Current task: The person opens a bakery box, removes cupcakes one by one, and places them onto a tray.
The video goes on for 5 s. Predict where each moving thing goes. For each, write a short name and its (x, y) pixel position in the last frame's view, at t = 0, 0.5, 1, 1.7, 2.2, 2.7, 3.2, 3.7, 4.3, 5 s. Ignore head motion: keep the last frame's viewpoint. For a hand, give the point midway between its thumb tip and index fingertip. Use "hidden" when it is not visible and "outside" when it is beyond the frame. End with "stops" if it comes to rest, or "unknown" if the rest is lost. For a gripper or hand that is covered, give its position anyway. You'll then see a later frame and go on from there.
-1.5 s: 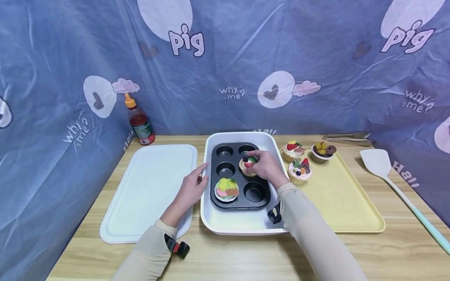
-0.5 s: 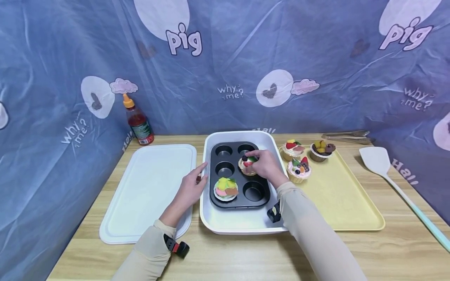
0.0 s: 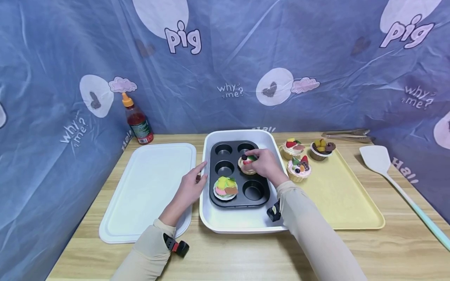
cream cupcake with dark berry, red fruit and green leaf: (248, 163) (248, 163) (248, 163) (251, 154) (281, 150) (321, 161) (331, 165) (329, 170) stops
right hand: (248, 161) (248, 159) (249, 158) (254, 144) (286, 138) (326, 150) (334, 155) (334, 163) (334, 164) (336, 158)

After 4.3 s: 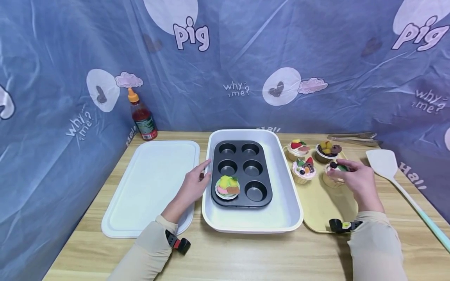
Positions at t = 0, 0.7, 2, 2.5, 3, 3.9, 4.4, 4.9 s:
right hand: (340, 167) (343, 161) (238, 181) (234, 186) (231, 187) (231, 188) (230, 190) (230, 191)

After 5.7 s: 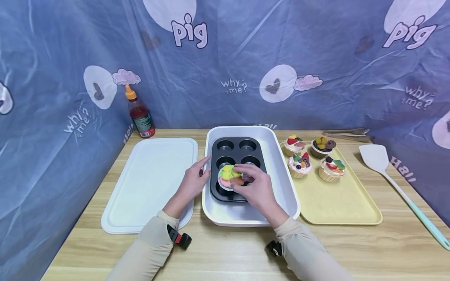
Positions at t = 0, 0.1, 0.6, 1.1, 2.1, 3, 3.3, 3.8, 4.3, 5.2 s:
cupcake with yellow, pink and brown toppings: (230, 177) (231, 177) (234, 174) (242, 170) (298, 158) (316, 183) (316, 187) (316, 190) (316, 190) (319, 192)
left hand: (213, 163) (212, 163) (213, 163) (213, 163) (213, 163) (213, 164) (213, 164) (213, 164) (213, 163) (153, 142)
right hand: (236, 178) (237, 178) (241, 175) (249, 171) (307, 156) (328, 180) (327, 185) (328, 188) (327, 185) (265, 149)

